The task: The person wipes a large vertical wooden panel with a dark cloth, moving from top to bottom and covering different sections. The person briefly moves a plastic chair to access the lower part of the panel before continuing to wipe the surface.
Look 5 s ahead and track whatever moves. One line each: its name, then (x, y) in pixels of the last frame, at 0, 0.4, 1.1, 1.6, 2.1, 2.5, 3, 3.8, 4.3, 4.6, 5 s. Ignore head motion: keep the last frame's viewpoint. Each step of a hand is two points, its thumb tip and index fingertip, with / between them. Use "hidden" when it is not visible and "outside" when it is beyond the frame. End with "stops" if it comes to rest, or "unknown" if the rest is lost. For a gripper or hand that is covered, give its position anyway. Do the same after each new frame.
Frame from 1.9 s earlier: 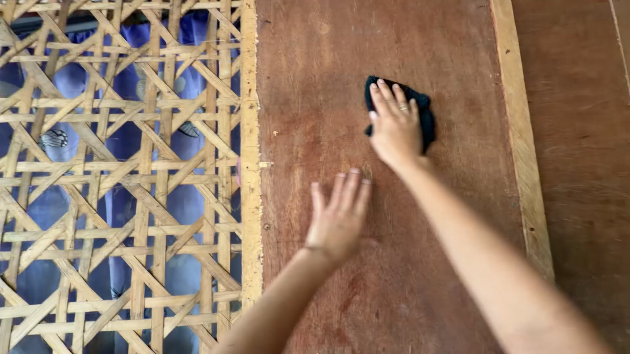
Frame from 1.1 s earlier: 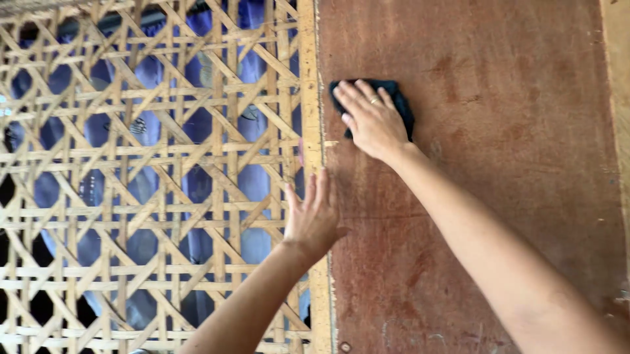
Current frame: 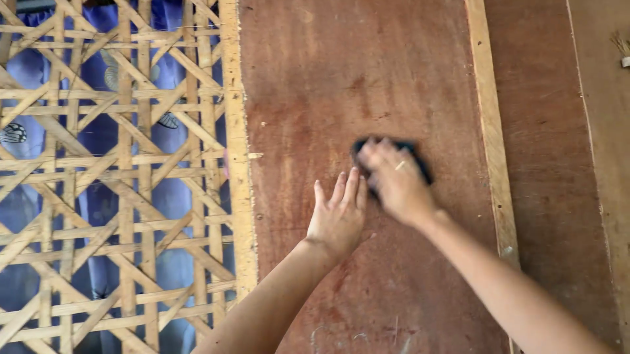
dark cloth: (394, 165) (429, 156) (488, 145) (483, 205) (482, 244) (486, 294) (439, 221) (454, 250) outside outside hidden
left hand: (369, 237)/(360, 179) (408, 215)/(394, 156) (434, 222)/(422, 153) (428, 247)/(418, 177) (419, 257)/(416, 186) (409, 272)/(407, 201) (398, 267)/(400, 201) (383, 260)/(382, 200) outside outside unknown
right hand: (375, 179)/(367, 153) (407, 174)/(399, 145) (457, 144)/(470, 116) (454, 201)/(465, 173) (454, 237)/(471, 211) (456, 288)/(479, 261) (414, 224)/(421, 193) (437, 252)/(427, 221) outside outside unknown

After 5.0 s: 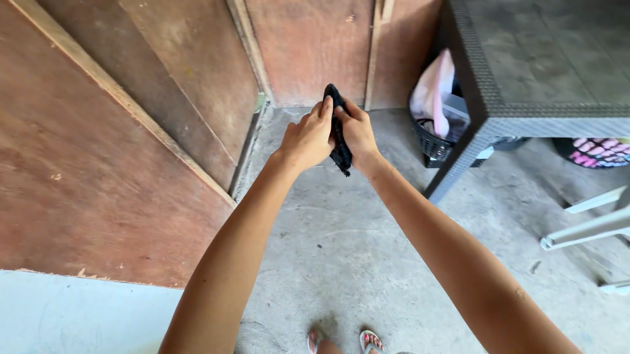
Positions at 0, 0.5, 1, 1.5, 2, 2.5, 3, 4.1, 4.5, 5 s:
dark cloth: (338, 130) (267, 127) outside outside outside outside outside outside hidden hidden
left hand: (329, 138)/(327, 99) (254, 140)/(244, 104) outside outside outside unknown
right hand: (340, 109)/(332, 98) (264, 104)/(253, 101) outside outside outside outside outside outside unknown

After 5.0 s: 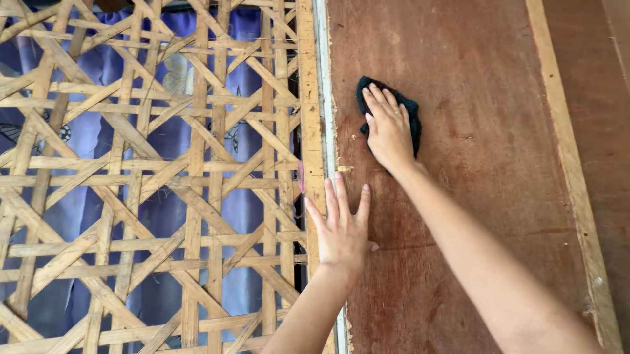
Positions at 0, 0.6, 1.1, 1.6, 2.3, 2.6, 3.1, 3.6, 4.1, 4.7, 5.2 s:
dark cloth: (390, 116) (439, 171) (495, 245) (502, 246) (503, 282) (502, 284) (481, 251) (544, 236) (556, 207) (527, 231) outside
left hand: (376, 249)/(366, 185) (377, 253)/(346, 185) (369, 236)/(385, 204) (388, 246)/(396, 213) (425, 311)/(442, 244) (430, 322)/(443, 246) (445, 330)/(445, 247) (441, 328)/(444, 245) (451, 333)/(447, 252) (454, 342)/(450, 259) outside
right hand: (368, 124)/(362, 99) (415, 173)/(409, 149) (475, 232)/(484, 207) (488, 236)/(498, 212) (498, 289)/(497, 261) (501, 286)/(501, 259) (471, 260)/(457, 240) (526, 231)/(529, 206) (533, 192)/(540, 167) (513, 230)/(521, 202) outside

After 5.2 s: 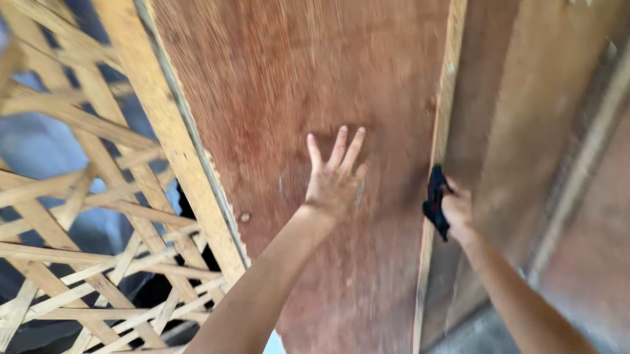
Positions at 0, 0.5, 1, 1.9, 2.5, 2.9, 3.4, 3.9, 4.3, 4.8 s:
dark cloth: (436, 203) (536, 321) outside hidden hidden outside outside outside outside outside
left hand: (350, 193)/(367, 159) (449, 307)/(473, 255) outside unknown
right hand: (443, 185)/(437, 176) (536, 299)/(517, 283) outside unknown

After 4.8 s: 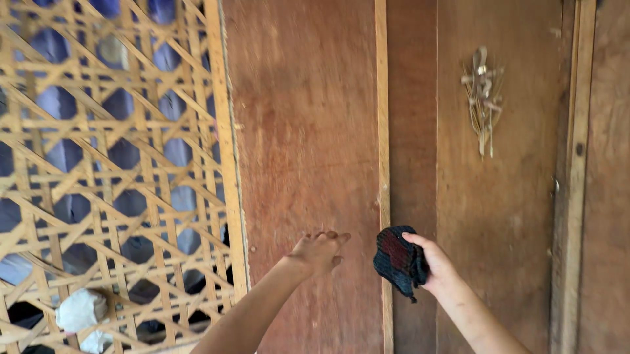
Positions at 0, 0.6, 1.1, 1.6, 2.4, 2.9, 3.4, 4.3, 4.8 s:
dark cloth: (400, 260) (337, 79) (297, 34) (275, 11) outside outside outside outside outside
left hand: (337, 261)/(347, 235) (284, 96)/(283, 80) (260, 34)/(230, 8) (258, 36)/(235, 14) outside outside stops
right hand: (406, 236)/(394, 238) (340, 62)/(344, 61) (282, 36)/(284, 19) (264, 6)/outside outside outside outside outside outside

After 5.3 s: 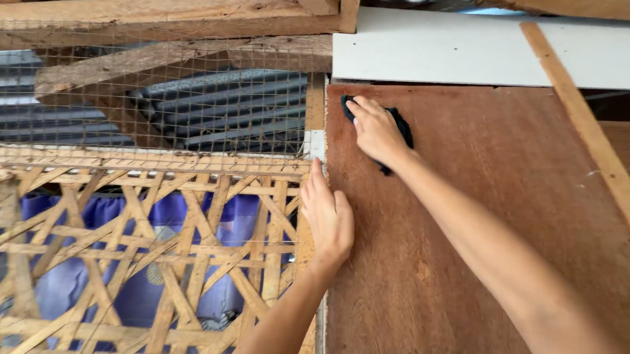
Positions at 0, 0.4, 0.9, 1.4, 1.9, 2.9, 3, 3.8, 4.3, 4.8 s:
dark cloth: (381, 131) (386, 139) (384, 133) (373, 119) (394, 109) (427, 131) (487, 123) (480, 131) (520, 117) (616, 163)
left hand: (340, 193)/(314, 159) (318, 186)/(311, 165) (349, 183)/(326, 167) (350, 180)/(325, 163) (350, 180)/(326, 161) (350, 196)/(335, 153) (352, 195)/(337, 153) (450, 174)/(433, 141) (458, 168)/(438, 140) (477, 180)/(463, 162)
right hand: (355, 125)/(344, 107) (357, 127)/(348, 112) (357, 123)/(349, 107) (357, 101)/(351, 83) (360, 95)/(358, 78) (409, 123)/(396, 103) (460, 100)/(457, 83) (462, 117)/(460, 100) (494, 98)/(490, 83) (592, 166)/(593, 145)

